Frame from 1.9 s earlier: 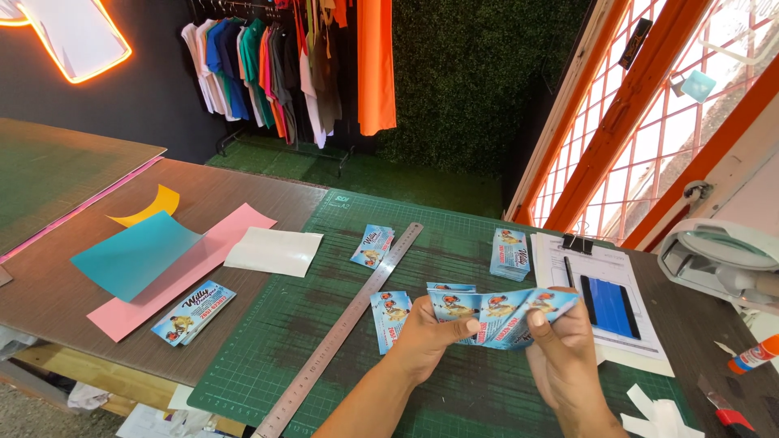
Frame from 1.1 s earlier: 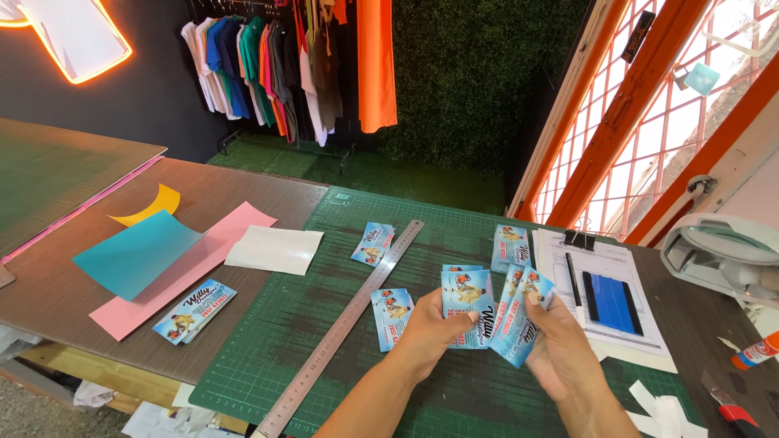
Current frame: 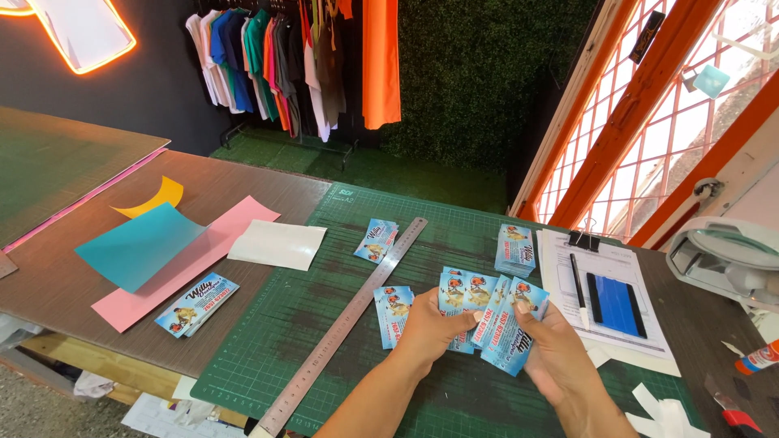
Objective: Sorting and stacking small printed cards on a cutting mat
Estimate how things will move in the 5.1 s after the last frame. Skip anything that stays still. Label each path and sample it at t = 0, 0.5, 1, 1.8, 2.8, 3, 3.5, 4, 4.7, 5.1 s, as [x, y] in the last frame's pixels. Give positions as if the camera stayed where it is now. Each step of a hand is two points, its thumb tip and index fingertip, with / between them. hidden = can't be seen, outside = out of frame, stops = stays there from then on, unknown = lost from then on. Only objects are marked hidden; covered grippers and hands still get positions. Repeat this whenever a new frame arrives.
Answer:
left hand: [483, 313]/[474, 303] [469, 304]/[474, 297] [478, 301]/[475, 298] [459, 294]/[470, 303] [480, 308]/[475, 298] [461, 293]/[472, 290] [477, 302]/[476, 294] [478, 304]/[478, 295] [425, 276]/[446, 282] [462, 287]/[453, 317]
right hand: [515, 301]/[507, 284] [524, 298]/[514, 281] [519, 305]/[521, 287] [530, 301]/[529, 284] [510, 304]/[508, 282] [529, 298]/[526, 278] [513, 304]/[509, 286] [511, 308]/[513, 290] [518, 302]/[522, 282] [524, 302]/[531, 283]

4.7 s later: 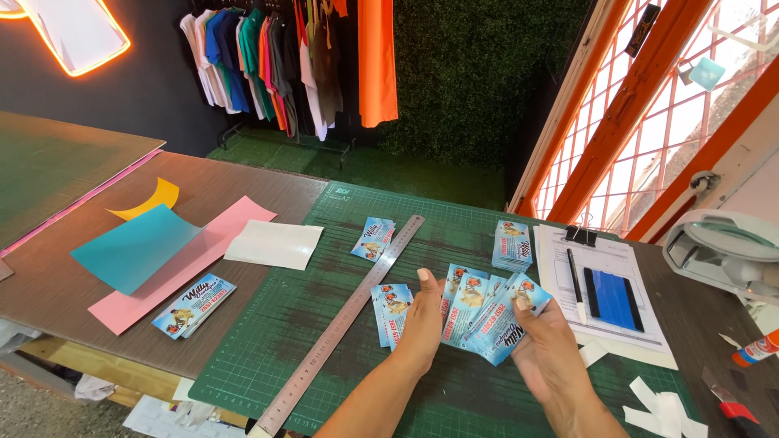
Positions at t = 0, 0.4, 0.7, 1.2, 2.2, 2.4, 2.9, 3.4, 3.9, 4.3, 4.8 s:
stack of blue printed cards: [489, 314] [495, 313] [487, 316] [498, 331] [452, 234] [455, 240] stops
stack of blue printed cards: [391, 313] [391, 313] [391, 313] [391, 313] [391, 313] [391, 313] [384, 322] [409, 309] [441, 319] [456, 314] [462, 311]
left hand: [422, 274]/[444, 279] [459, 284]/[450, 315] [455, 285]/[467, 294] [468, 321]/[485, 298] [399, 289]/[362, 249] [381, 280]/[340, 252] [306, 277]/[280, 274] [358, 255]/[357, 244] [456, 313]/[465, 300] [468, 310]/[469, 302] [468, 298]/[466, 292]
right hand: [515, 298]/[518, 278] [521, 298]/[528, 279] [493, 302]/[503, 284] [522, 312]/[527, 283] [466, 226]/[466, 213] [457, 238]/[469, 218] [375, 323]/[420, 280] [402, 303]/[419, 280] [470, 288]/[480, 263] [473, 307]/[479, 298] [484, 304]/[488, 298]

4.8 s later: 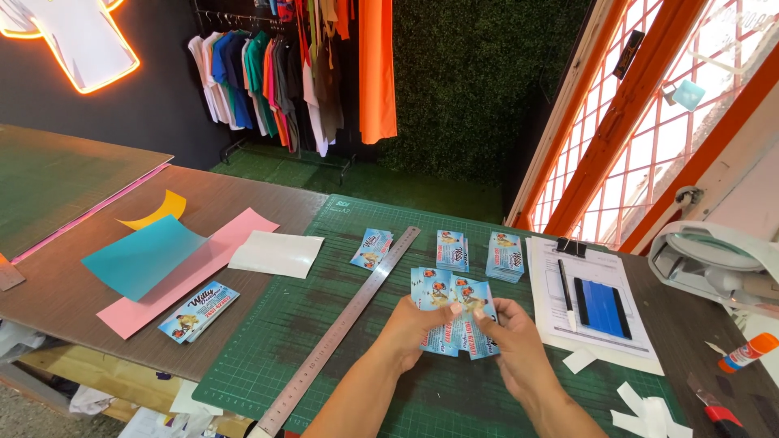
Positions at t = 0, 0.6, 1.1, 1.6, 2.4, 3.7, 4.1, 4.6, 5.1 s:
stack of blue printed cards: [453, 313] [455, 314] [462, 312] [461, 314] [469, 313] stops
left hand: [461, 305]/[459, 300] [464, 309]/[457, 303] [464, 318]/[457, 304] [458, 317]/[456, 307] [455, 305]/[454, 302] [457, 312]/[456, 302] [452, 304]/[453, 305] [454, 306]/[457, 314] [442, 303]/[439, 312]
right hand: [476, 311]/[481, 306] [480, 312]/[479, 297] [488, 306]/[489, 290] [485, 309]/[483, 295] [497, 304]/[498, 290] [490, 304]/[486, 291] [496, 300]/[488, 289] [496, 301]/[491, 289] [502, 299]/[500, 287]

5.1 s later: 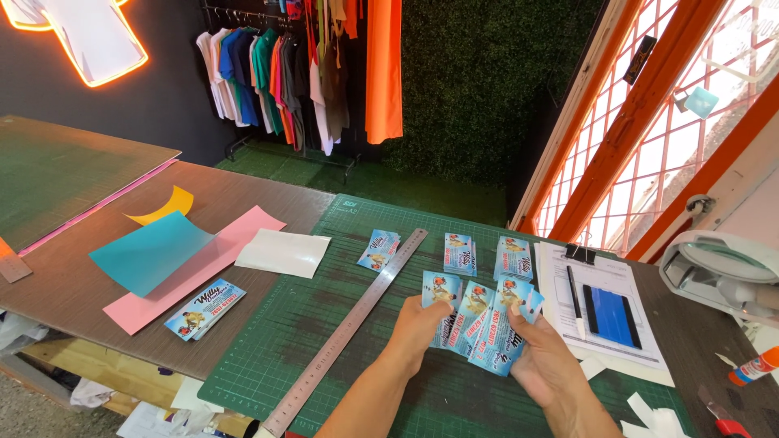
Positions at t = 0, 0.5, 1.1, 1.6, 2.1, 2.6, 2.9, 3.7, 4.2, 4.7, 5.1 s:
stack of blue printed cards: [481, 320] [484, 323] [487, 322] [496, 319] [490, 297] [495, 309] [482, 308] [406, 297] [450, 310] [474, 321] [484, 318]
left hand: [448, 307]/[446, 316] [476, 330]/[472, 329] [472, 319]/[475, 319] [415, 274]/[428, 289] [409, 274]/[421, 283] [440, 285]/[443, 293] [465, 313]/[467, 312] [404, 289]/[424, 286] [463, 306]/[462, 302] [469, 318]/[468, 323] [464, 308]/[464, 315]
right hand: [510, 305]/[508, 293] [504, 307]/[501, 296] [506, 307]/[508, 285] [502, 322]/[504, 291] [496, 313]/[501, 281] [493, 314]/[501, 290] [489, 317]/[530, 268] [461, 242]/[453, 226] [474, 303]/[481, 292] [496, 305]/[494, 299] [516, 300]/[518, 293]

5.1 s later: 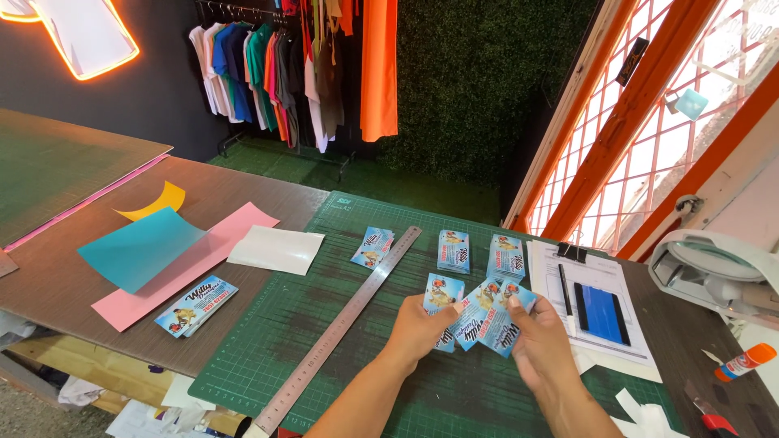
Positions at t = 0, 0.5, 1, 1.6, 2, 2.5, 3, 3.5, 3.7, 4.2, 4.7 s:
stack of blue printed cards: [478, 315] [477, 326] [484, 328] [474, 323] [458, 314] [450, 254] stops
small stack of blue printed cards: [372, 247] [372, 247] [372, 247] [372, 247] [372, 247] [372, 247] [375, 253] [379, 250] [378, 250] [376, 250] [426, 280]
left hand: [459, 305]/[458, 312] [471, 321]/[471, 324] [464, 310]/[466, 323] [473, 338]/[481, 320] [460, 336]/[451, 286] [439, 325]/[451, 304] [449, 328]/[461, 308] [447, 321]/[463, 303] [446, 327]/[463, 309] [446, 329]/[461, 310] [391, 262]/[437, 252]
right hand: [510, 298]/[512, 291] [495, 308]/[496, 299] [502, 304]/[505, 297] [482, 319]/[483, 293] [478, 310]/[462, 294] [445, 229]/[421, 211] [392, 245]/[371, 240] [399, 244]/[377, 240] [397, 242]/[375, 243] [396, 247]/[366, 239] [420, 290]/[436, 255]

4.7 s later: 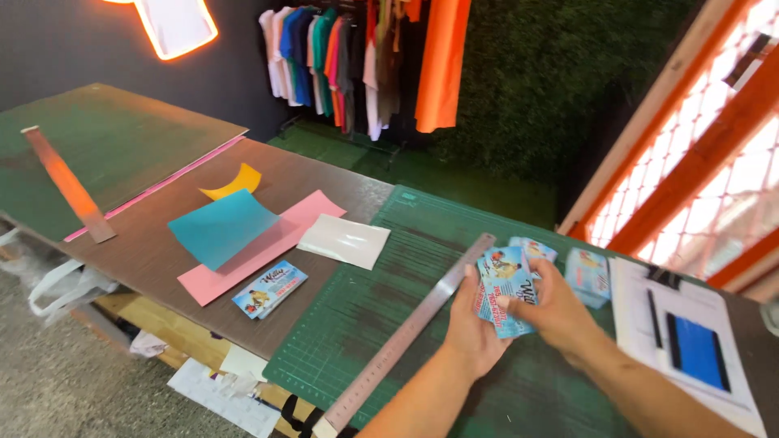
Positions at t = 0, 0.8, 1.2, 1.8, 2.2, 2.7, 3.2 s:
small stack of blue printed cards: [506, 290] [548, 324] [559, 325] [564, 330] [558, 339] [569, 343] [578, 336]
left hand: [470, 267]/[519, 261] [549, 331]/[543, 319] [556, 327]/[550, 319] [538, 330]/[541, 325] [558, 343]/[552, 327] [552, 340]/[549, 344] [531, 305]/[540, 318]
right hand: [499, 300]/[515, 263] [617, 318]/[626, 302] [595, 335]/[613, 315] [605, 333]/[602, 319] [577, 331]/[580, 316] [581, 329]/[579, 313] [606, 325]/[607, 311]

